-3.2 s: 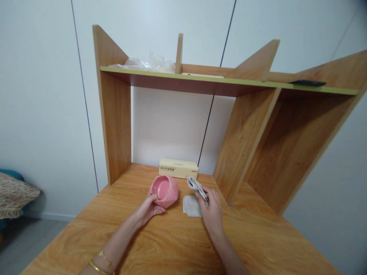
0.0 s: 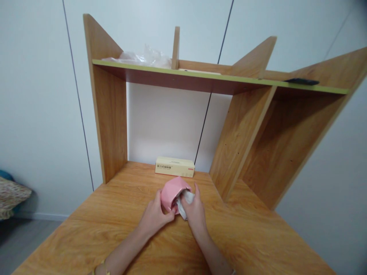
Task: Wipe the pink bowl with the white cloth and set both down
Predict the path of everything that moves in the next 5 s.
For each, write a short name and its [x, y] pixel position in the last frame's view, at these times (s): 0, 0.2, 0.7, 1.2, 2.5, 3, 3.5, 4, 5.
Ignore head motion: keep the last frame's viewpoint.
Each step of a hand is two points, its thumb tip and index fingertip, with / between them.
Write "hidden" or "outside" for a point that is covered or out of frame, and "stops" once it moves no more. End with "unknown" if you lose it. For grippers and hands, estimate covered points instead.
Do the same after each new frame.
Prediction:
pink bowl: [175, 194] [175, 200] [173, 201] [175, 204] [175, 199] [173, 203] [174, 198] [172, 203] [176, 197]
left hand: [175, 209]/[168, 196] [173, 213]/[167, 201] [171, 209]/[166, 203] [172, 211]/[167, 203] [176, 211]/[168, 200] [173, 210]/[169, 189] stops
right hand: [184, 195]/[195, 183] [187, 194]/[197, 181] [182, 198]/[194, 184] [185, 199]/[192, 182] [185, 197]/[194, 184] [186, 199]/[192, 183] [186, 198]/[194, 182] [181, 201]/[190, 185] [187, 197]/[194, 183]

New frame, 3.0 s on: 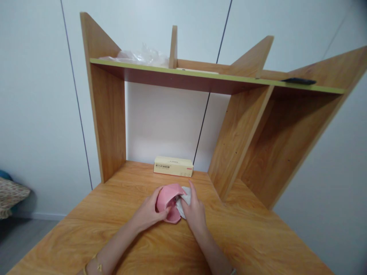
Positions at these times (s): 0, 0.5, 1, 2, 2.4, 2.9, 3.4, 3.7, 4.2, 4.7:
pink bowl: [170, 202] [171, 197] [170, 203] [174, 196] [172, 202] [173, 207] [174, 195] [174, 199] [171, 202] [178, 193]
left hand: [170, 209]/[167, 189] [172, 210]/[165, 184] [167, 212]/[165, 187] [174, 212]/[166, 186] [174, 217]/[168, 189] [171, 219]/[169, 190] [176, 211]/[165, 184] [172, 212]/[166, 186] [168, 210]/[165, 187] [176, 211]/[166, 185]

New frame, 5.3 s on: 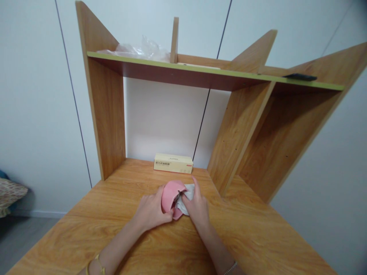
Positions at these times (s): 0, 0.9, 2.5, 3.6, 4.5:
pink bowl: [174, 199] [173, 195] [149, 185] [204, 192] [197, 191]
white cloth: [185, 199] [183, 201] [170, 196] [180, 206] [182, 197]
left hand: [173, 210]/[168, 187] [173, 208]/[166, 181] [149, 183]/[150, 194] [162, 190]/[163, 187] [159, 193]/[163, 184]
right hand: [184, 193]/[192, 178] [183, 193]/[194, 179] [175, 186]/[174, 184] [216, 187]/[213, 191] [195, 195]/[192, 193]

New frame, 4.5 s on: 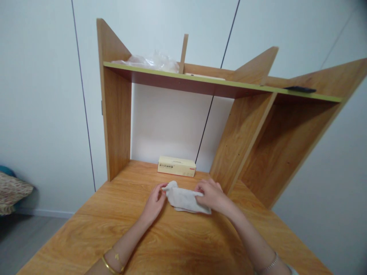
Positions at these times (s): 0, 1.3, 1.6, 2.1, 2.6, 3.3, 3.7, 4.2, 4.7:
pink bowl: [202, 188] [202, 188] [202, 188] [202, 188] [202, 188] [202, 188] [202, 188] [208, 193] [206, 193]
white cloth: [186, 199] [196, 226] [199, 227] [200, 219] [174, 219] [176, 220] [211, 218] stops
left hand: [164, 194]/[168, 186] [166, 211]/[173, 200] [178, 222]/[190, 218] [173, 215]/[184, 211] [150, 189]/[154, 189] [164, 205]/[169, 211] [162, 205]/[170, 200] stops
right hand: [200, 198]/[196, 196] [222, 223]/[218, 214] [220, 224]/[219, 215] [214, 198]/[212, 190] [160, 203]/[162, 191] [187, 216]/[192, 220] [220, 216]/[225, 217] [214, 190]/[214, 192] [217, 203]/[220, 199]

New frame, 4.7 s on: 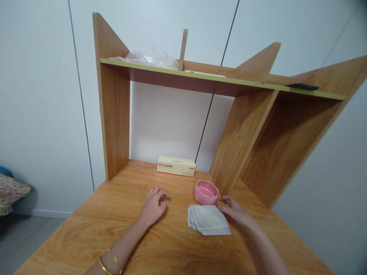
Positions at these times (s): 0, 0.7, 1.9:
right hand: [217, 203]/[220, 199] [212, 189]/[210, 193] [218, 203]/[218, 203]

